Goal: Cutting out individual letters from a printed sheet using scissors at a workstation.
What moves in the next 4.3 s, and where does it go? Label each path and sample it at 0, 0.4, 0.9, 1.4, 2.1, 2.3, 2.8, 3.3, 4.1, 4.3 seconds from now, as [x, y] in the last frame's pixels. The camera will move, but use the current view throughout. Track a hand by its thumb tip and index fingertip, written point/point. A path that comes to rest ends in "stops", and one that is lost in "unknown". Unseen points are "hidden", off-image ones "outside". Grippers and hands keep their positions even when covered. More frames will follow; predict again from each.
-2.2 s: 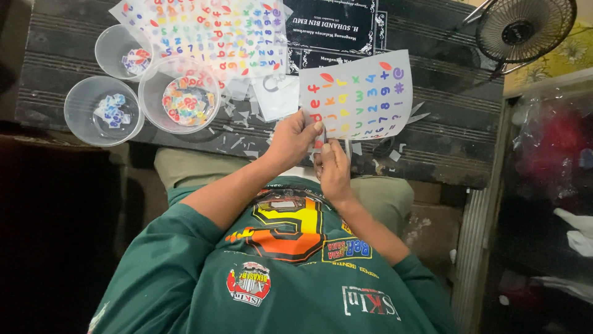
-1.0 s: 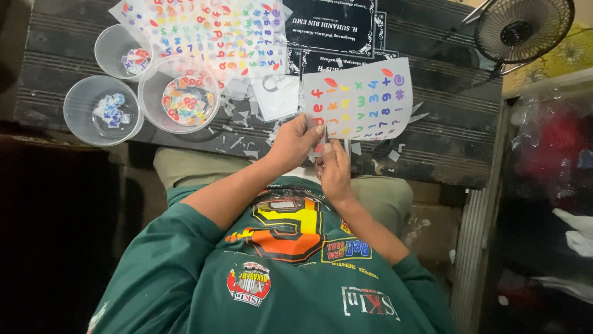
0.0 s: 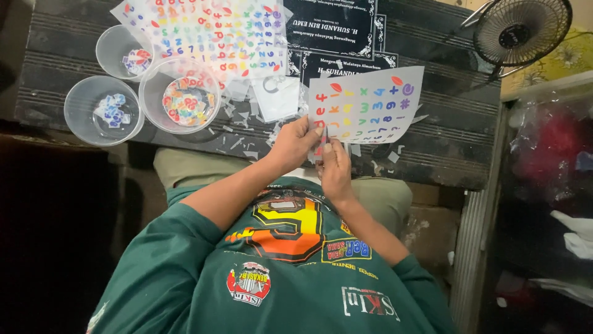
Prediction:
printed alphabet sticker sheet: [364, 107] [366, 108] [338, 104] [322, 107] [322, 126] [320, 119] [311, 124] [316, 126] [309, 128] [308, 114]
small metal scissors: [325, 144] [325, 144] [321, 150] [348, 141] [353, 134] [356, 132] [328, 144] [316, 151] [307, 155] [307, 155]
left hand: [319, 129]/[320, 134] [317, 129]/[317, 136] [308, 127]/[314, 120] [308, 131]/[315, 141] [309, 135]/[313, 121] [309, 138]/[308, 135] [302, 131]/[302, 128] [309, 131]/[309, 129] [303, 123]/[302, 126] [301, 121]/[300, 125]
right hand: [328, 141]/[316, 156] [328, 143]/[316, 155] [324, 147]/[311, 162] [332, 142]/[356, 110] [342, 133]/[352, 112] [346, 131]/[358, 108] [329, 145]/[316, 134] [321, 146]/[309, 142] [313, 151]/[299, 156] [311, 151]/[297, 156]

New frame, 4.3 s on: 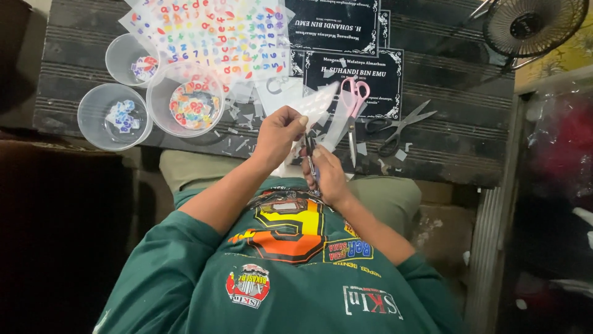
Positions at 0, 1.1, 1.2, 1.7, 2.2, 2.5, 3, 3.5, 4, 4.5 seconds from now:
printed alphabet sticker sheet: [310, 113] [322, 108] [321, 108] [321, 107] [321, 105] [321, 104] [322, 106] [323, 108] [324, 109] [332, 120]
small metal scissors: [310, 155] [317, 144] [318, 144] [319, 144] [320, 143] stops
left hand: [304, 120]/[304, 124] [308, 130]/[309, 132] [309, 130]/[310, 133] [310, 129]/[311, 131] [311, 128]/[312, 131] [310, 128]/[312, 131] [312, 129]/[312, 131] stops
right hand: [315, 151]/[301, 156] [320, 146]/[309, 153] [321, 146]/[308, 153] [322, 145]/[311, 157] [323, 145]/[311, 155] [323, 144]/[312, 155] stops

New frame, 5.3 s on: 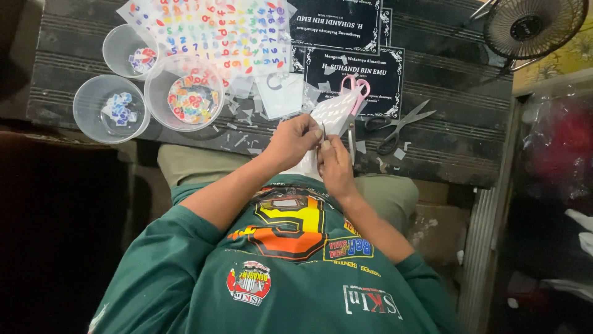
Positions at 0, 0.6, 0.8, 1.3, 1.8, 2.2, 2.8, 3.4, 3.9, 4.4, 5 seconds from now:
printed alphabet sticker sheet: [331, 117] [330, 115] [329, 114] [330, 112] [331, 111] [331, 110] [328, 108] [329, 108] [326, 107] [324, 108] [319, 104]

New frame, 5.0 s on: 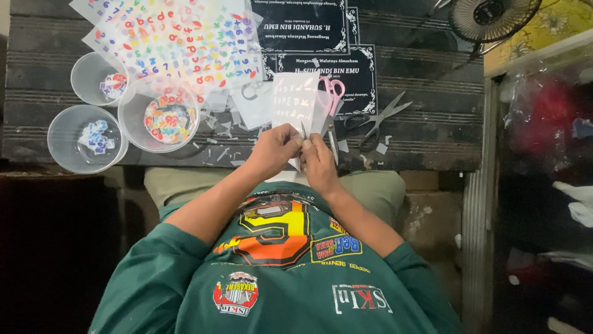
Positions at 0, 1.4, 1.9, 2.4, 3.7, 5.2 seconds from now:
printed alphabet sticker sheet: [294, 109] [287, 111] [294, 113] [286, 115] [316, 133] [314, 135]
small metal scissors: [305, 136] [305, 136] [306, 137] [305, 138] [343, 161] [338, 161]
small red letter cutout: hidden hidden hidden hidden [290, 118] [289, 143]
left hand: [298, 140]/[299, 143] [300, 141]/[299, 144] [298, 140]/[301, 137] [299, 142]/[300, 142] [288, 114]/[290, 111] [286, 146]/[283, 141]
right hand: [309, 139]/[302, 151] [307, 137]/[302, 152] [309, 138]/[299, 151] [309, 141]/[302, 152] [344, 153]/[336, 164] [339, 157]/[331, 158]

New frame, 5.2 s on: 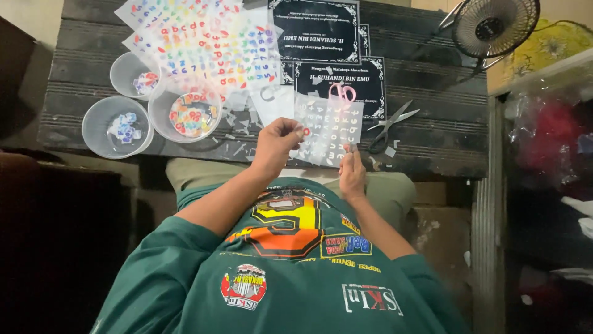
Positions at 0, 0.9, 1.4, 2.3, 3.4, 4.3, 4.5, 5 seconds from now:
small metal scissors: [349, 158] [345, 153] [347, 153] [336, 145] [340, 147] [331, 142] stops
small red letter cutout: [306, 132] [301, 139] [303, 143] [307, 126] [321, 120] [324, 129] [322, 126] [325, 130]
left hand: [302, 134]/[300, 130] [299, 136]/[300, 134] [301, 138]/[301, 136] [305, 121]/[304, 121] [317, 115]/[317, 119] [320, 126]/[319, 127] [317, 122]/[317, 123] [324, 128]/[322, 130]
right hand: [351, 153]/[342, 155] [343, 149]/[340, 162] [344, 152]/[337, 154] [340, 138]/[326, 135] [349, 140]/[338, 128] [334, 143]/[319, 144] [336, 146]/[320, 147] [334, 143]/[320, 156]

